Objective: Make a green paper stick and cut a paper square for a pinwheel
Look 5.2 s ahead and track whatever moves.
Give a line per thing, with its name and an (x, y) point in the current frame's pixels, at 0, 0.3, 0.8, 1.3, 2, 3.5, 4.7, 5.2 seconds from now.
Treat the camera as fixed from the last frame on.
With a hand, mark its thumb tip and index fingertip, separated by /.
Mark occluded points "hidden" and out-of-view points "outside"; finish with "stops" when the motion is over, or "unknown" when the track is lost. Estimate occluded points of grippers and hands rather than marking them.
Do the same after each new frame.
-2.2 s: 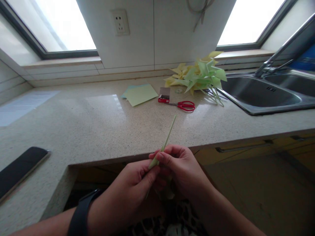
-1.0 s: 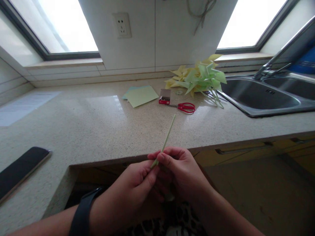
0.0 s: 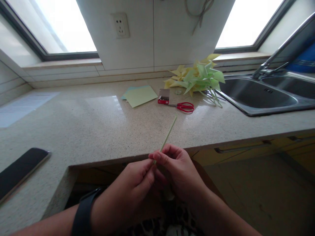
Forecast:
rolled green paper stick: (157, 159) (157, 159) (207, 146) (159, 170) (154, 164) (154, 159) (149, 131) (149, 130)
left hand: (159, 169)/(166, 184) (158, 170)/(160, 191) (140, 155)/(147, 149) (161, 165)/(168, 164) (156, 156)/(154, 162) (157, 149)/(156, 154) (149, 122)/(149, 127) (149, 122)/(149, 128)
right hand: (153, 153)/(158, 158) (155, 160)/(153, 158) (181, 149)/(180, 150) (166, 173)/(157, 172) (169, 160)/(163, 157) (159, 149)/(161, 154) (176, 95)/(177, 91) (175, 96)/(175, 92)

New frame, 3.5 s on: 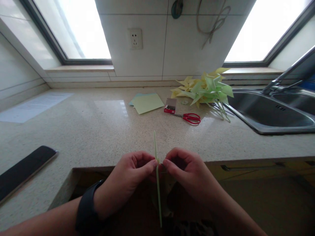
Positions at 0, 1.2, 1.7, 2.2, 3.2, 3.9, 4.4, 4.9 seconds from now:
rolled green paper stick: (157, 172) (154, 141) (154, 140) (153, 138) (152, 137) (149, 133) stops
small clear tape roll: (185, 102) hidden (185, 104) (181, 97) (155, 129) (151, 126) stops
left hand: (161, 162)/(160, 166) (155, 131)/(154, 137) (155, 132)/(155, 137) (154, 130)/(153, 135) (152, 132)/(154, 136) (148, 126)/(150, 129) stops
right hand: (163, 161)/(165, 167) (183, 105)/(184, 101) (181, 106)/(181, 102) (179, 100)/(180, 98) (157, 128)/(157, 123) (156, 126)/(157, 122) (155, 128)/(155, 127) (155, 128)/(154, 128)

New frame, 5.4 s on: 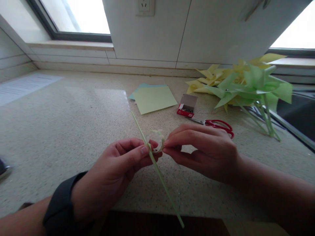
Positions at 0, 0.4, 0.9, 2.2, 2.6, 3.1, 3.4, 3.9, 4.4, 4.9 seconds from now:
rolled green paper stick: (154, 161) (154, 161) (155, 162) (160, 172) (159, 171) (158, 166) (158, 167) (158, 168) (158, 169) (158, 171)
small clear tape roll: (156, 142) (156, 142) (158, 145) (165, 150) (166, 150) (168, 151) (167, 155) (169, 160) (169, 161) (171, 162)
left hand: (152, 145)/(155, 149) (152, 147)/(153, 152) (156, 149)/(155, 156) (162, 161)/(162, 164) (160, 161)/(162, 164) (158, 159)/(164, 160) (159, 161)/(164, 163) (160, 164)/(164, 166) (159, 163)/(164, 162) (159, 162)/(164, 162)
right hand: (166, 151)/(165, 149) (166, 149)/(165, 147) (168, 154)/(161, 151) (173, 158)/(178, 162) (176, 157)/(183, 162) (177, 156)/(178, 168) (178, 160)/(172, 167) (180, 165)/(182, 173) (179, 168)/(179, 176) (179, 168)/(171, 174)

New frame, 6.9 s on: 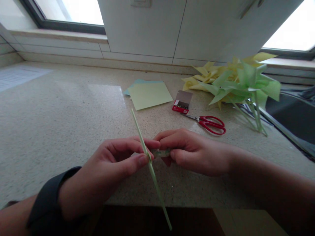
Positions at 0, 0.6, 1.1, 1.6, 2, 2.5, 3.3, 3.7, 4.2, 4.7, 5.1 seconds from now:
rolled green paper stick: (150, 164) (154, 174) (153, 173) (150, 169) (150, 167) (154, 173) (154, 173) (153, 176) (152, 174) stops
small clear tape roll: (161, 153) (164, 158) (162, 157) (160, 153) (160, 150) (164, 158) (164, 158) (163, 159) (163, 157) stops
left hand: (152, 156)/(155, 159) (157, 170)/(163, 168) (155, 171)/(157, 173) (150, 167)/(153, 168) (152, 159)/(158, 161) (158, 168)/(160, 173) (157, 169)/(162, 172) (156, 174)/(160, 177) (156, 171)/(159, 174) (155, 177)/(157, 181) (155, 175)/(156, 177)
right hand: (171, 159)/(161, 169) (173, 168)/(174, 173) (171, 164)/(173, 172) (167, 158)/(162, 167) (169, 154)/(165, 166) (175, 164)/(170, 171) (176, 161)/(175, 167) (171, 167)/(173, 168) (174, 162)/(176, 170) (174, 163)/(172, 171) (173, 160)/(171, 171)

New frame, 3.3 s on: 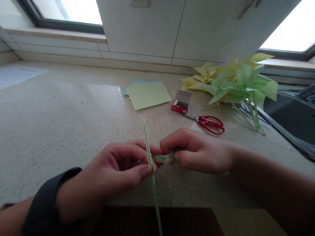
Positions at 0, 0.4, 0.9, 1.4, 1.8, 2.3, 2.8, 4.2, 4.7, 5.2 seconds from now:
rolled green paper stick: (153, 173) (152, 176) (151, 174) (150, 176) (149, 174) (149, 169) (149, 169) (148, 169) (149, 170) (145, 160)
small clear tape roll: (163, 157) (162, 159) (162, 157) (163, 157) (163, 156) (163, 151) (168, 154) (167, 158) (165, 152) (155, 147)
left hand: (156, 168)/(161, 172) (154, 174)/(159, 177) (155, 171)/(158, 173) (154, 177)/(156, 181) (154, 175)/(154, 177) (152, 165)/(154, 166) (153, 165)/(157, 161) (153, 165)/(156, 161) (151, 165)/(152, 166) (147, 152)/(147, 154)
right hand: (175, 161)/(174, 167) (171, 167)/(172, 168) (173, 162)/(175, 169) (173, 163)/(172, 171) (172, 160)/(170, 170) (173, 156)/(174, 161) (176, 159)/(177, 162) (180, 165)/(177, 167) (170, 158)/(166, 163) (164, 153)/(161, 151)

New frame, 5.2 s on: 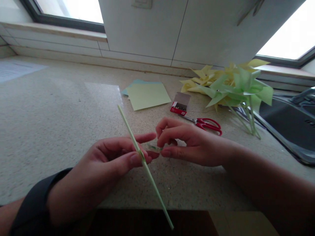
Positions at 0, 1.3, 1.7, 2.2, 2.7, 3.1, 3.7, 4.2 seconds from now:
rolled green paper stick: (144, 161) (145, 163) (147, 166) (146, 164) (145, 163) (147, 166) stops
small clear tape roll: (154, 148) (158, 152) (158, 155) (158, 151) (158, 149) (160, 151) stops
left hand: (145, 153)/(145, 155) (148, 156)/(150, 155) (151, 158)/(153, 158) (150, 155)/(152, 152) (149, 151)/(150, 148) (150, 156)/(151, 154) stops
right hand: (162, 154)/(159, 152) (166, 156)/(164, 157) (163, 161)/(166, 164) (165, 152)/(161, 160) (166, 150)/(161, 157) (167, 155)/(166, 160) (170, 156)/(167, 161) (170, 157)/(166, 162)

